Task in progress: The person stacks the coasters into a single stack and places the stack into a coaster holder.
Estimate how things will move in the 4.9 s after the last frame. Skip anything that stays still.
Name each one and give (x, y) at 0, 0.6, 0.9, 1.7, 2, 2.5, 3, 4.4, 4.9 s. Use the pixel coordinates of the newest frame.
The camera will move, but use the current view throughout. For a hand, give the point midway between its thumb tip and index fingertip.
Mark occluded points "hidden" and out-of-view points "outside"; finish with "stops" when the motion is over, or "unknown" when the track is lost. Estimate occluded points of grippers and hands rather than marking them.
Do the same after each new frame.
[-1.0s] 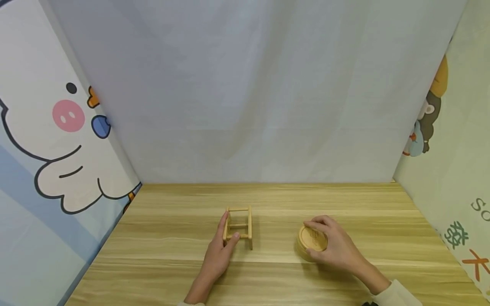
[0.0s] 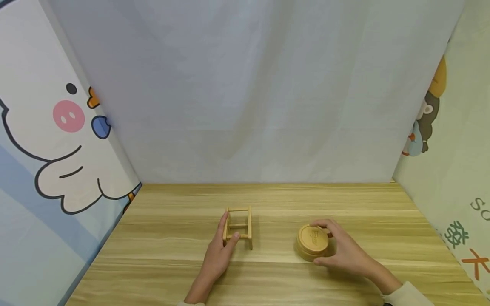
left hand: (231, 217) (230, 218) (230, 217) (230, 211) (248, 214) (284, 229) (295, 232) (292, 229) (288, 224)

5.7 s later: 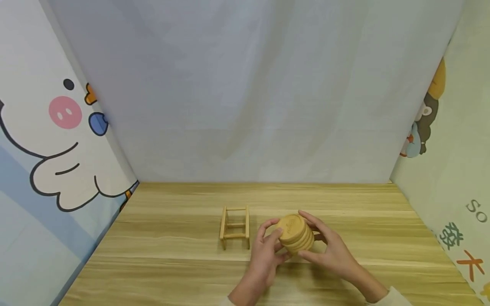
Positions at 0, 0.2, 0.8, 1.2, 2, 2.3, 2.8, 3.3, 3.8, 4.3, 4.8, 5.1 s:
stack of round wooden coasters: (296, 234) (292, 229) (288, 222) (291, 224) (284, 224) (279, 225) (269, 220) (257, 216) (246, 212) (237, 211) stops
left hand: (276, 219) (272, 215) (268, 213) (270, 215) (264, 216) (259, 217) (251, 214) (241, 210) (231, 207) (223, 206) stops
right hand: (292, 226) (291, 222) (287, 220) (290, 219) (282, 218) (276, 219) (268, 214) (257, 210) (246, 206) (238, 204) (236, 206) (235, 206)

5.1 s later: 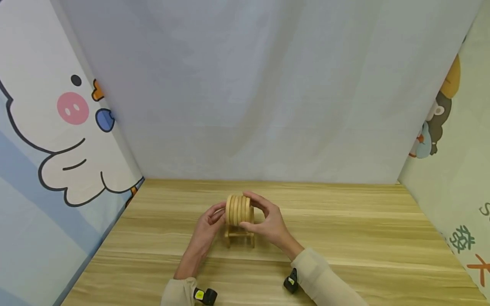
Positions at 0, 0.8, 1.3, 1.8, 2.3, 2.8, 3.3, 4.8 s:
stack of round wooden coasters: (239, 210) (238, 212) (238, 210) (238, 210) (239, 211) (240, 217) (241, 220) (241, 221)

